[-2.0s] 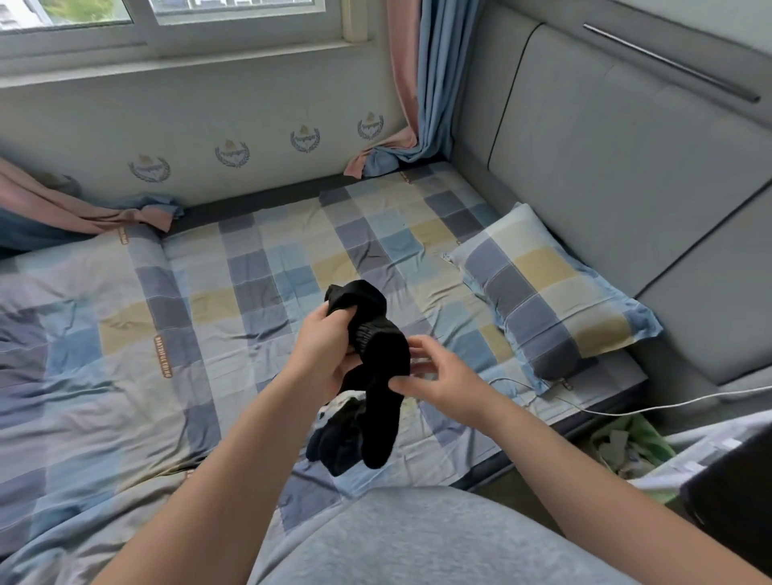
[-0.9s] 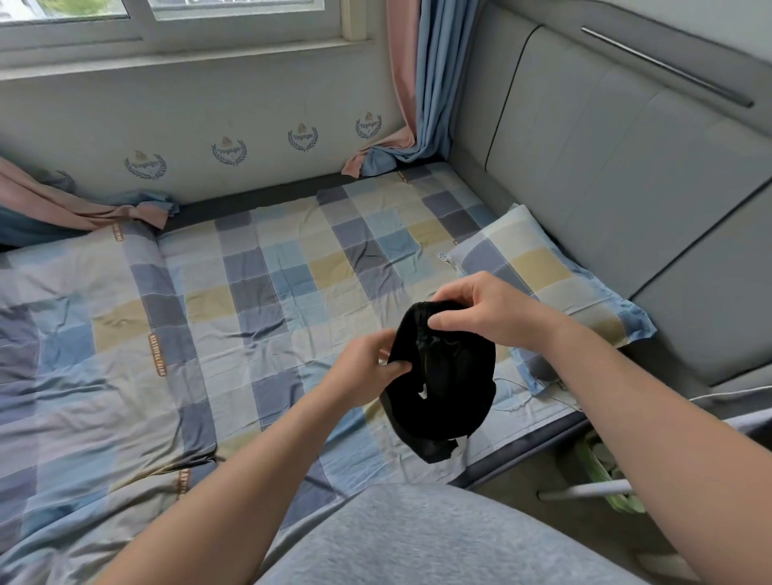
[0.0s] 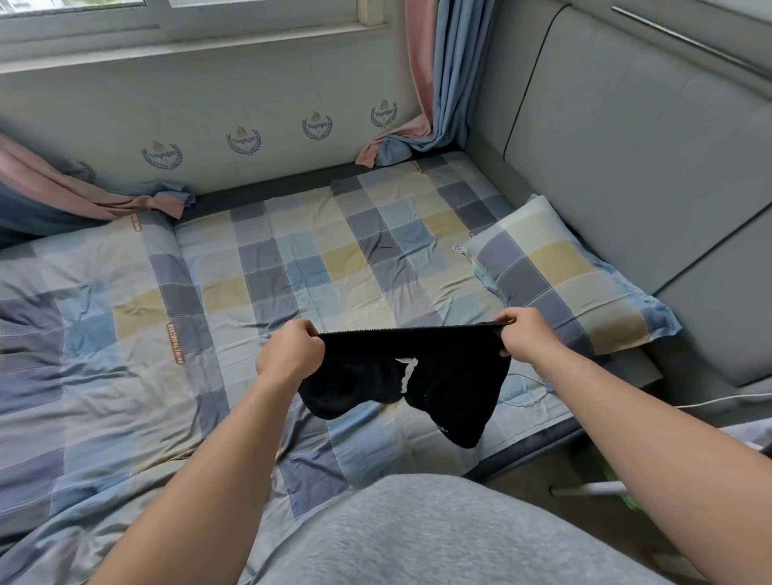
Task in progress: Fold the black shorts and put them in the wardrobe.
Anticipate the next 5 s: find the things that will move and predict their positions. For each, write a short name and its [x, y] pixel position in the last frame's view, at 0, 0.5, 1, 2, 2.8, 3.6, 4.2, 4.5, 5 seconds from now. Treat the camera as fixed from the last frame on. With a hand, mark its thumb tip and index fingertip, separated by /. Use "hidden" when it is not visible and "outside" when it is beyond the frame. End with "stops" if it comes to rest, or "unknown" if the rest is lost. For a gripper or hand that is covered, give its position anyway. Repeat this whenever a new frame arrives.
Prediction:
black shorts: [410, 368] [399, 363] [395, 352] [411, 325] [373, 377] [381, 370] [408, 459] [403, 440] [404, 439]
left hand: [301, 347]/[317, 344] [326, 356]/[330, 337] [310, 302]/[315, 312] [408, 314]/[402, 285] [346, 334]/[338, 320] [379, 427]/[378, 411] [417, 560]/[412, 551] [396, 472]/[388, 462] [380, 433]/[352, 427]
right hand: [507, 332]/[491, 327] [483, 331]/[471, 309] [474, 292]/[474, 298] [435, 284]/[413, 287] [376, 324]/[377, 317] [423, 417]/[416, 404] [451, 550]/[453, 542] [424, 465]/[430, 466] [426, 415]/[435, 402]

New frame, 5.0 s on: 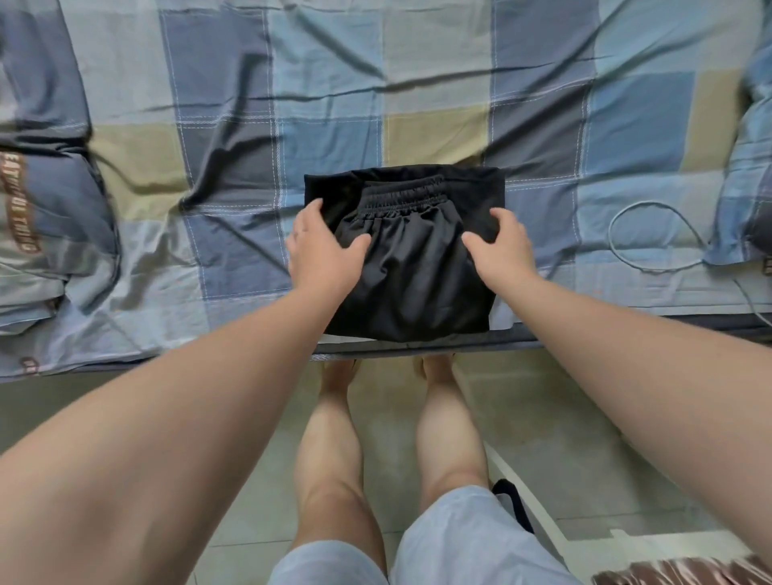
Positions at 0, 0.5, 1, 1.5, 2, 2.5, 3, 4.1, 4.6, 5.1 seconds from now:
black shorts: [408, 256] [407, 256] [396, 447] hidden hidden hidden outside outside outside outside
left hand: [366, 233]/[317, 200] [374, 258]/[351, 261] [332, 395]/[307, 384] unknown
right hand: [466, 230]/[493, 210] [442, 268]/[461, 259] [481, 406]/[486, 378] unknown

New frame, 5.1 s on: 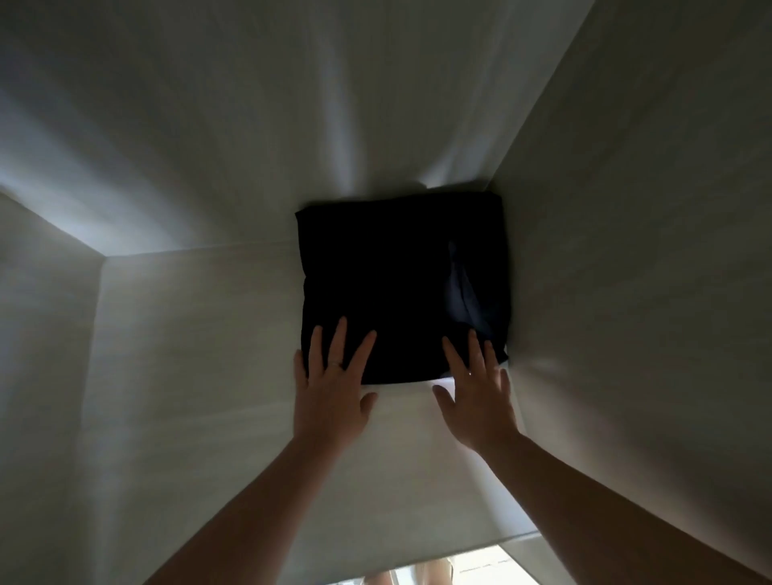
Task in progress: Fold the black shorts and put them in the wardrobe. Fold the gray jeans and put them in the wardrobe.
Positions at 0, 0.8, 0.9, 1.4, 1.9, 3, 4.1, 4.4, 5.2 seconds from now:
black shorts: [404, 289] [420, 292] [420, 292] [420, 292] [420, 292] hidden hidden hidden hidden
left hand: [373, 390]/[367, 329] outside outside outside unknown
right hand: [436, 382]/[449, 334] outside/[482, 554] outside outside unknown

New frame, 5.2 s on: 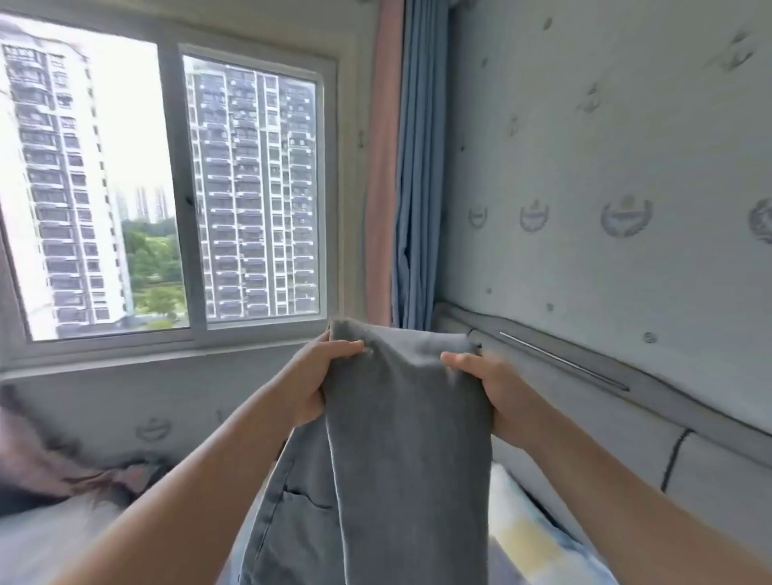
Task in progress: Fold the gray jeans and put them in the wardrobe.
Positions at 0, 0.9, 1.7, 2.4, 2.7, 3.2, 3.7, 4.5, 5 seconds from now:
gray jeans: [398, 464] outside outside [415, 583] [408, 559] outside outside outside outside
left hand: [365, 351]/[370, 343] outside outside/[385, 555] [392, 525]/[391, 514] [380, 482]/[383, 483] [392, 508]/[384, 514] outside/[420, 580] [388, 526]/[383, 536] outside/[392, 570]
right hand: [437, 361]/[429, 362] [417, 574]/[391, 567] [460, 568]/[448, 571] [441, 486]/[440, 466] outside [423, 547]/[415, 538] [421, 508]/[409, 497] [422, 568]/[422, 571] [416, 529]/[406, 521]

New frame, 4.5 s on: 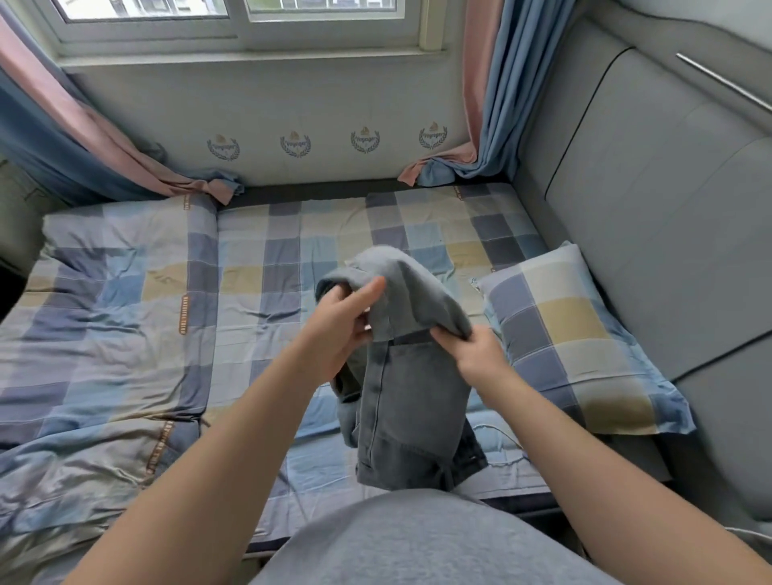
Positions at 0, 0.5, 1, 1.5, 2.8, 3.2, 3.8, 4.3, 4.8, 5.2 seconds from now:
gray jeans: [404, 368] [413, 368] [389, 356] [409, 397] [382, 426] [399, 428] [395, 431] [390, 415] [367, 310] [327, 126]
left hand: [388, 280]/[389, 288] [419, 351]/[396, 318] [364, 306]/[365, 305] [391, 330]/[379, 346] [359, 337]/[381, 328] [284, 388]/[295, 380] [237, 429]/[248, 422] [257, 392]/[273, 388] [214, 209]/[217, 204] outside
right hand: [429, 325]/[428, 327] [427, 291]/[417, 279] [394, 471]/[396, 363] [436, 333]/[428, 336] [410, 371]/[408, 370] [499, 365]/[483, 362] [543, 393]/[534, 382] [510, 355]/[500, 354] [512, 175]/[522, 172] outside

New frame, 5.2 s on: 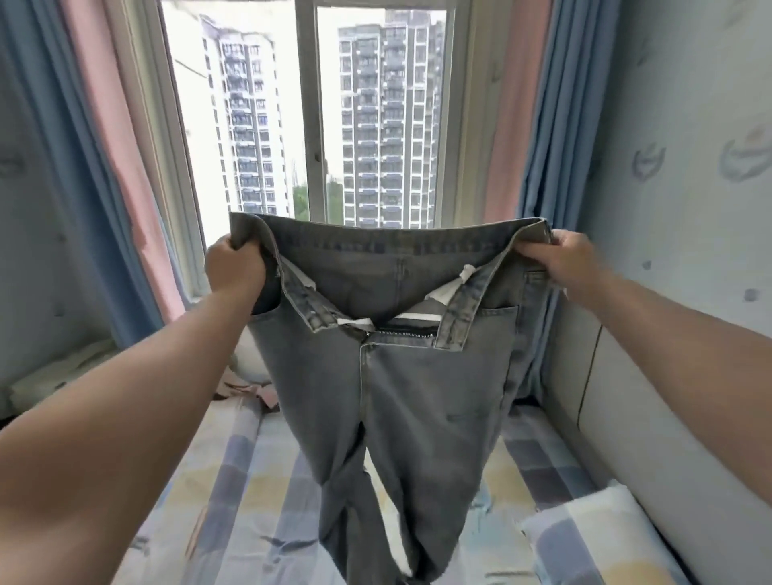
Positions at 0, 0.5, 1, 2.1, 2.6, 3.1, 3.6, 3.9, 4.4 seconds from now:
gray jeans: [386, 392] [393, 325] [374, 309] [391, 275] [320, 263] [171, 205] outside outside outside
left hand: [248, 242]/[250, 243] [258, 144]/[235, 145] [229, 161]/[247, 171] [360, 148]/[363, 118] [253, 99]/[263, 90] outside outside unknown
right hand: [511, 248]/[517, 248] [518, 117]/[526, 122] [506, 135]/[515, 141] [396, 73]/[381, 78] [362, 169]/[364, 186] [205, 30]/[220, 34] outside unknown

